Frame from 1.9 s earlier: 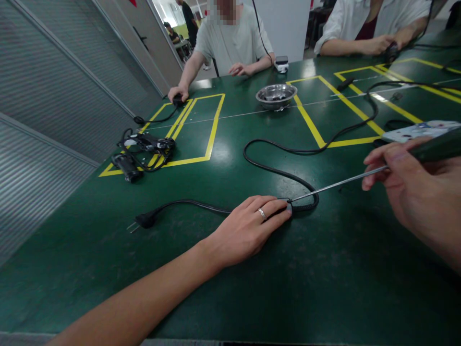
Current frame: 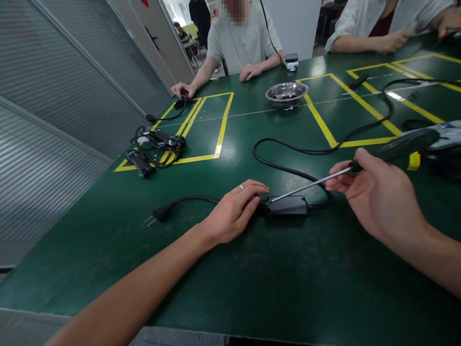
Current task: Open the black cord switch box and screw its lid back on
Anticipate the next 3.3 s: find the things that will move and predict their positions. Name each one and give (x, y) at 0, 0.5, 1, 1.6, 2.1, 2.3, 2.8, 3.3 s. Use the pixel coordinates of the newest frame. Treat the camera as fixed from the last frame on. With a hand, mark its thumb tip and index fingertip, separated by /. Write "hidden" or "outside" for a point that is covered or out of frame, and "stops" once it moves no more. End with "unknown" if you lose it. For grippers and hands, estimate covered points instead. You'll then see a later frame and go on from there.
long screwdriver with dark green handle: (354, 167) (361, 173) (362, 173) (365, 174) (367, 173) (368, 173) (368, 172) (372, 172)
left hand: (259, 200)/(271, 195) (260, 202)/(272, 199) (261, 204)/(272, 200) (269, 214)/(273, 211) (268, 215)/(272, 212) (271, 218)/(271, 210) (275, 216)/(278, 208) (269, 213)/(276, 213)
right hand: (357, 150)/(350, 159) (363, 162)/(358, 167) (365, 162)/(360, 166) (365, 164)/(363, 167) (370, 162)/(367, 164) (371, 163)/(369, 166) (371, 163)/(371, 164) (375, 162)/(373, 164)

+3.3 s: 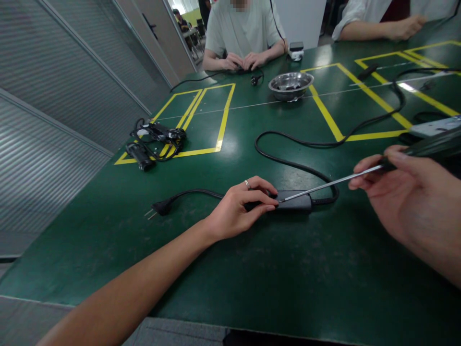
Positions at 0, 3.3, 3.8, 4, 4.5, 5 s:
long screwdriver with dark green handle: (385, 165) (415, 175) (398, 200) (399, 202) (399, 202) (415, 191)
black switch box lid: (293, 199) (293, 200) (173, 182) (160, 182) (161, 181) (168, 178)
black switch box base: (293, 209) (294, 211) (174, 190) (162, 190) (163, 188) (168, 186)
black power cord with circuit board: (316, 202) (317, 202) (195, 180) (184, 179) (184, 180) (190, 179)
left hand: (273, 208)/(280, 208) (289, 219)/(296, 193) (181, 191)/(180, 176) (171, 187)/(167, 176) (172, 185)/(171, 175) (175, 182)/(175, 173)
right hand: (389, 154)/(387, 157) (361, 152)/(371, 160) (362, 172)/(375, 173) (364, 170)/(379, 174) (364, 168)/(377, 160) (372, 149)/(414, 115)

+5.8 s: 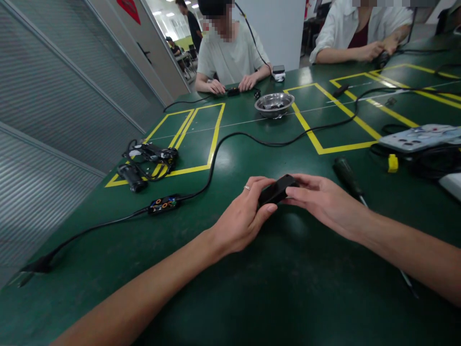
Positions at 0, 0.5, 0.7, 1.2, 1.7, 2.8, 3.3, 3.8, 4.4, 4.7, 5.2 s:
black switch box lid: (277, 190) (323, 168) (326, 164) (313, 162) (314, 172) stops
black switch box base: (165, 210) (162, 210) (162, 212) (154, 214) (160, 212) (275, 209) (278, 215) (278, 215) (275, 218) (273, 221) (271, 221)
black power cord with circuit board: (165, 203) (162, 204) (162, 207) (152, 208) (136, 167) (194, 165) (241, 191) (262, 207) (273, 212) (272, 215) (270, 215)
left hand: (273, 203)/(276, 182) (156, 214)/(155, 202) (150, 217)/(151, 200) (156, 210)/(154, 191) (142, 172)/(138, 173) (202, 167)/(196, 166) (251, 197)/(237, 190) (274, 221)/(257, 204) (278, 231)/(275, 206) (272, 231)/(277, 209) (270, 230)/(274, 209)
right hand: (289, 188)/(280, 179) (333, 155)/(316, 153) (337, 149)/(318, 148) (311, 165)/(302, 156) (255, 210)/(249, 194) (294, 221)/(284, 216) (314, 315)/(286, 276) unknown

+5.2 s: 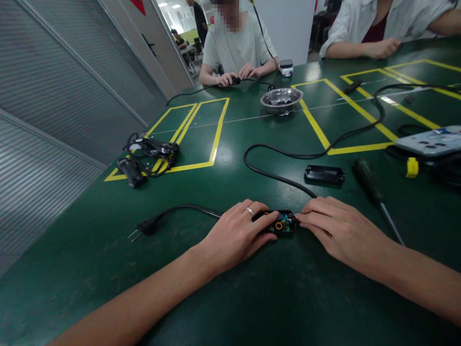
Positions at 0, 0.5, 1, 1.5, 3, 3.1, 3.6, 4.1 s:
black switch box lid: (324, 175) (324, 175) (323, 173) (328, 181) (323, 196) (318, 201) (312, 207) (312, 208)
left hand: (275, 237)/(280, 213) (248, 225)/(259, 220) (253, 226)/(260, 217) (254, 224)/(262, 214) (253, 225)/(262, 212) (253, 225)/(262, 212) (250, 225)/(255, 218) (250, 225)/(256, 217)
right hand: (307, 223)/(295, 222) (307, 224)/(294, 220) (326, 190)/(315, 174) (332, 190)/(323, 177) (325, 208)/(329, 172) (319, 220)/(318, 178) (316, 224)/(306, 180) (318, 224)/(307, 179)

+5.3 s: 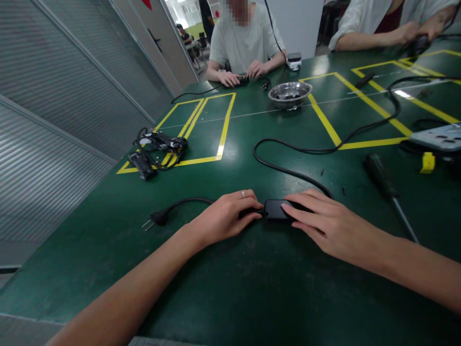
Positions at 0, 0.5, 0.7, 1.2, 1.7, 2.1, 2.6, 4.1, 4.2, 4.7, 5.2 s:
long screwdriver with dark green handle: (393, 198) (393, 198) (395, 202) (403, 171) (457, 150) (455, 151) (430, 164) (419, 165) (422, 168) (420, 162) (422, 161)
black switch box lid: (283, 209) (287, 209) (291, 208) (291, 209) (292, 207) stops
black power cord with circuit board: (261, 211) (316, 211) stops
small black screw: (322, 173) (322, 173) (322, 173) (322, 173) (322, 173) (321, 175) (301, 199) stops
left hand: (259, 215)/(266, 211) (285, 226)/(291, 183) (297, 230)/(304, 196) (292, 234)/(307, 208) (288, 229)/(306, 218) stops
right hand: (298, 224)/(279, 209) (360, 177)/(367, 164) (369, 178)/(391, 177) (396, 146)/(391, 163) (456, 131)/outside (452, 132)/outside (426, 147)/(447, 143) (429, 146)/(430, 138) (452, 146)/(431, 133) (454, 148)/(438, 137) (433, 149)/(431, 145)

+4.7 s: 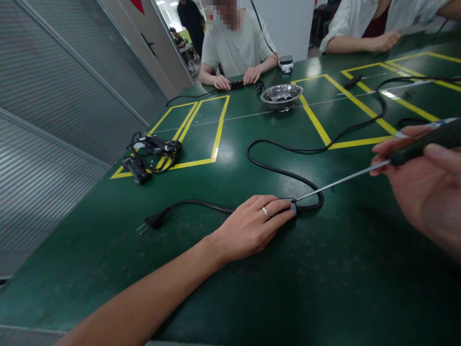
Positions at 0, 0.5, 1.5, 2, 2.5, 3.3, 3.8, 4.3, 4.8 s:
long screwdriver with dark green handle: (394, 160) (396, 159) (398, 163) hidden hidden (359, 176) (356, 177) (360, 175) (368, 171)
small black screw: (333, 190) (333, 190) (333, 190) (333, 190) (306, 199) (266, 211) (267, 213) (269, 210) hidden
left hand: (279, 225)/(296, 213) (279, 224)/(296, 213) (279, 225)/(296, 213) (281, 226)/(297, 213) (272, 224)/(277, 205) (256, 199)/(267, 201) (257, 201)/(268, 204) (267, 214)/(270, 215) (266, 214)/(270, 207)
right hand: (423, 146)/(410, 136) (406, 147)/(405, 144) (400, 153)/(401, 144) unknown

